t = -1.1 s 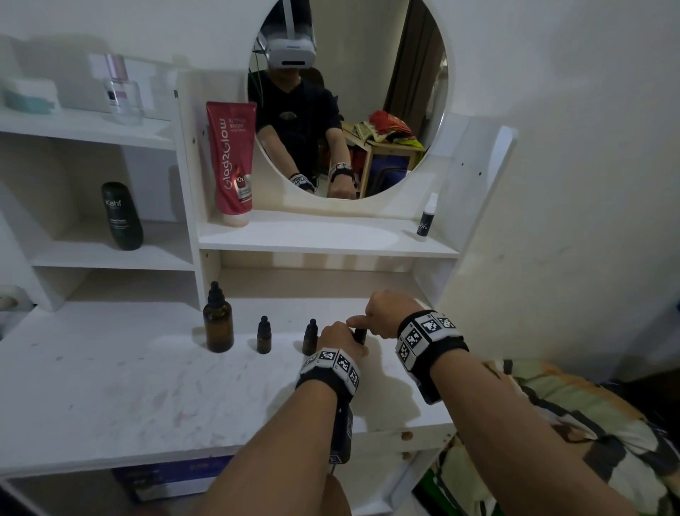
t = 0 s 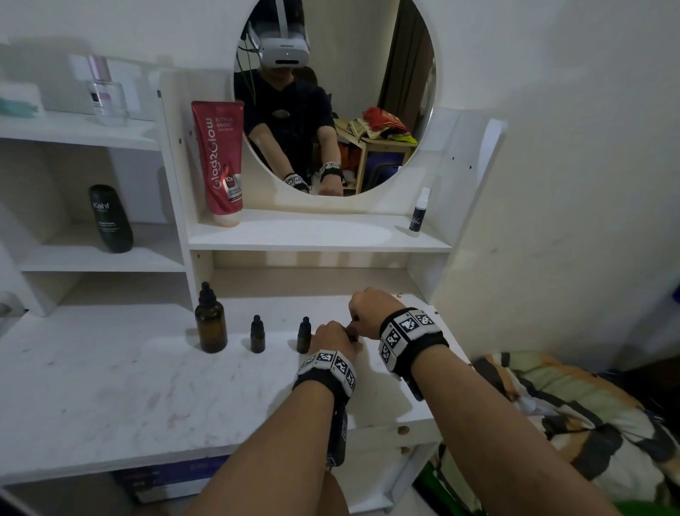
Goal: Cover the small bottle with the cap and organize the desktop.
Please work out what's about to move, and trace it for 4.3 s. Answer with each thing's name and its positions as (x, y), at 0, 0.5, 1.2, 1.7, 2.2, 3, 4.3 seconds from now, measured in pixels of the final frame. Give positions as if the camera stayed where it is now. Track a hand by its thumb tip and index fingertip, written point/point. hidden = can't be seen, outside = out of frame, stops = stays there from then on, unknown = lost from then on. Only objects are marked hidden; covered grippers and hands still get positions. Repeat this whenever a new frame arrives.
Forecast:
left hand: (352, 340)/(349, 348) (349, 338)/(348, 346) (351, 347)/(351, 353) (329, 308)/(328, 288) (301, 327)/(307, 320) (215, 347)/(196, 313) (219, 342)/(209, 314)
right hand: (348, 328)/(359, 317) (351, 328)/(356, 319) (352, 326)/(355, 323) (347, 331)/(354, 320) (346, 331)/(353, 323) (200, 312)/(195, 283) (201, 306)/(207, 296)

